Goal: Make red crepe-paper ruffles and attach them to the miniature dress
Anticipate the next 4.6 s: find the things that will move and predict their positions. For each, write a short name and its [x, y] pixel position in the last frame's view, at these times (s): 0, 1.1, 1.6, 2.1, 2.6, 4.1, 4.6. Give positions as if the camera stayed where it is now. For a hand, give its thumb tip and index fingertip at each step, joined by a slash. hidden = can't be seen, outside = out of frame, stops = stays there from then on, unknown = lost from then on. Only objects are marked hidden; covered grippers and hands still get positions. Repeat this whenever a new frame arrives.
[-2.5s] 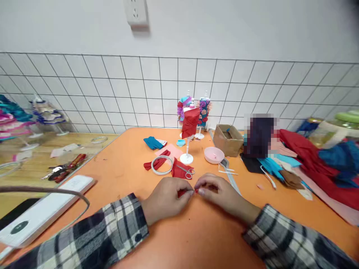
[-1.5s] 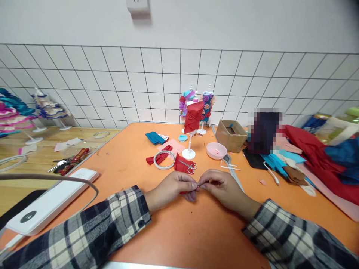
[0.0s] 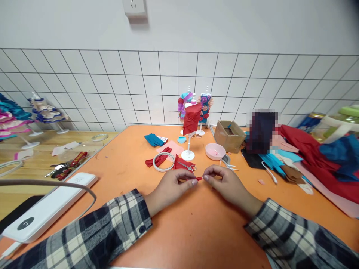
red crepe-paper ruffle: [199, 179] [196, 191] [197, 188] [198, 188] [195, 186] [197, 179] [195, 179]
left hand: [197, 181]/[197, 181] [197, 181]/[196, 180] [198, 182]/[197, 171] [199, 186]/[198, 171] [195, 177]/[193, 166] [202, 186]/[197, 168] [196, 185]/[196, 168]
right hand: [203, 177]/[203, 180] [196, 191]/[198, 186] [197, 189]/[200, 186] [200, 186]/[202, 184] [202, 179]/[198, 178] [203, 175]/[203, 174] [204, 175]/[199, 166]

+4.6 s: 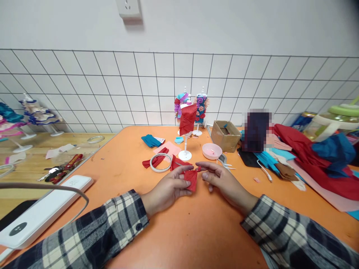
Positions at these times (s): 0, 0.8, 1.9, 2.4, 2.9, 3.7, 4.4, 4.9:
red crepe-paper ruffle: [191, 179] [198, 180] [192, 185] [193, 189] [198, 185] [184, 137] stops
left hand: [192, 185]/[193, 168] [195, 180]/[195, 183] [192, 175]/[192, 174] [197, 184]/[195, 181] [199, 190]/[194, 170] [189, 123]/[189, 121] [190, 128]/[192, 124] [191, 128]/[189, 115]
right hand: [201, 175]/[196, 166] [201, 173]/[198, 167] [197, 181]/[194, 182] [196, 181]/[195, 180] [197, 178]/[196, 174] [187, 132]/[197, 135] [190, 130]/[200, 134] [190, 132]/[201, 133]

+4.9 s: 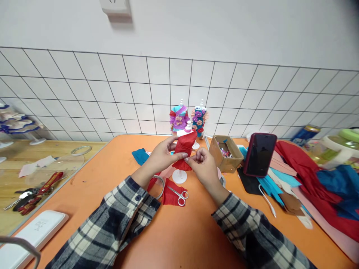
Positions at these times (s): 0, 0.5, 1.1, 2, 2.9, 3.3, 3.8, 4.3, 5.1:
red crepe-paper piece: [174, 194] [174, 194] [174, 194] [174, 194] [174, 194] [174, 194] [174, 194] [180, 199] [179, 216]
small silver scissors: [179, 196] [179, 196] [179, 196] [179, 196] [179, 196] [179, 196] [179, 196] [190, 198] hidden
left hand: [188, 155]/[186, 137] [187, 153]/[185, 143] [187, 155]/[183, 142] [185, 155]/[186, 145] [184, 157]/[181, 143] [177, 154]/[181, 140] [162, 170]/[160, 170] [168, 208]/[171, 204] [178, 224]/[175, 206]
right hand: [187, 158]/[199, 159] [187, 158]/[192, 159] [184, 160]/[188, 159] [191, 190]/[185, 189] [186, 177]/[180, 165] [189, 176]/[182, 164] [186, 191]/[181, 187] [194, 202]/[195, 195] [187, 216]/[184, 206]

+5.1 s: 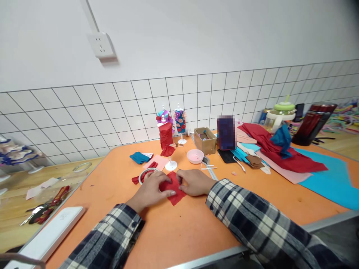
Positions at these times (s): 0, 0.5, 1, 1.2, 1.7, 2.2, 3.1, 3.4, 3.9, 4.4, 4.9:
red crepe-paper piece: [174, 188] [176, 186] [174, 176] [175, 174] [175, 182] [177, 180] [177, 185] stops
red crepe-paper piece: [167, 188] [170, 195] [161, 195] [160, 194] [157, 180] stops
left hand: [175, 194]/[171, 185] [170, 194]/[169, 192] [146, 186]/[150, 178] [148, 181]/[149, 181] [144, 186]/[151, 186] [182, 195]/[179, 193] [178, 195]/[177, 193] [177, 194]/[179, 196] stops
right hand: [181, 188]/[178, 182] [182, 183]/[177, 180] [171, 192]/[166, 190] [162, 202]/[165, 193] [171, 185]/[171, 180] [181, 194]/[180, 192] [182, 191]/[181, 192] stops

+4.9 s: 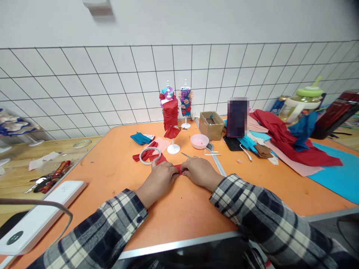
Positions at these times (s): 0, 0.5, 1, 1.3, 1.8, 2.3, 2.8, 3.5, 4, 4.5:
red crepe-paper piece: [179, 169] [180, 168] [179, 168] [178, 167] [175, 164] [178, 166] [175, 165] [172, 163] stops
thin white tape strip: [213, 155] [213, 155] [213, 155] [213, 155] [209, 155] [207, 154] [181, 170] [179, 173] [176, 163] [182, 172]
left hand: [177, 174]/[179, 176] [178, 174]/[179, 176] [179, 174]/[179, 177] [175, 171]/[175, 173] [163, 167]/[170, 164] [171, 166]/[176, 165] [180, 170]/[181, 171] [179, 174]/[179, 178] [175, 165]/[176, 165] [181, 171]/[184, 171]
right hand: [184, 172]/[182, 173] [183, 173]/[182, 169] [184, 172]/[185, 173] [184, 168]/[184, 168] [215, 152]/[216, 155] [211, 151]/[211, 152] [186, 169]/[184, 169] [182, 173]/[181, 173] [201, 151]/[198, 152] [196, 158]/[198, 153]

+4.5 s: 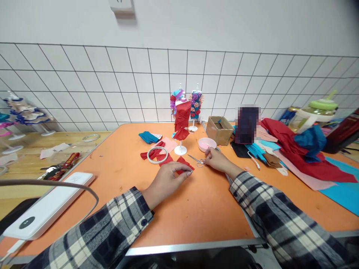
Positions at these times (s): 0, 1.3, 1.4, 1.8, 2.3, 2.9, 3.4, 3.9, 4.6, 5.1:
thin white tape strip: [191, 173] [192, 163] [190, 164] [188, 167] [189, 167] [186, 169] [187, 167] [187, 165] [189, 172] [188, 168]
left hand: [189, 172]/[192, 173] [187, 173]/[192, 163] [188, 172]/[191, 165] [187, 169]/[188, 173] [187, 170]/[190, 175] [186, 171]/[187, 175] [187, 169]/[188, 172] [186, 168]/[187, 172] [185, 175]/[188, 179] [186, 170]/[189, 175]
right hand: [203, 161]/[205, 156] [198, 166]/[197, 166] [198, 163]/[198, 165] [198, 160]/[198, 161] [192, 168]/[190, 169] [188, 169]/[186, 171] [190, 166]/[186, 167] [190, 167]/[187, 167] [190, 173]/[187, 173] [190, 169]/[187, 169]

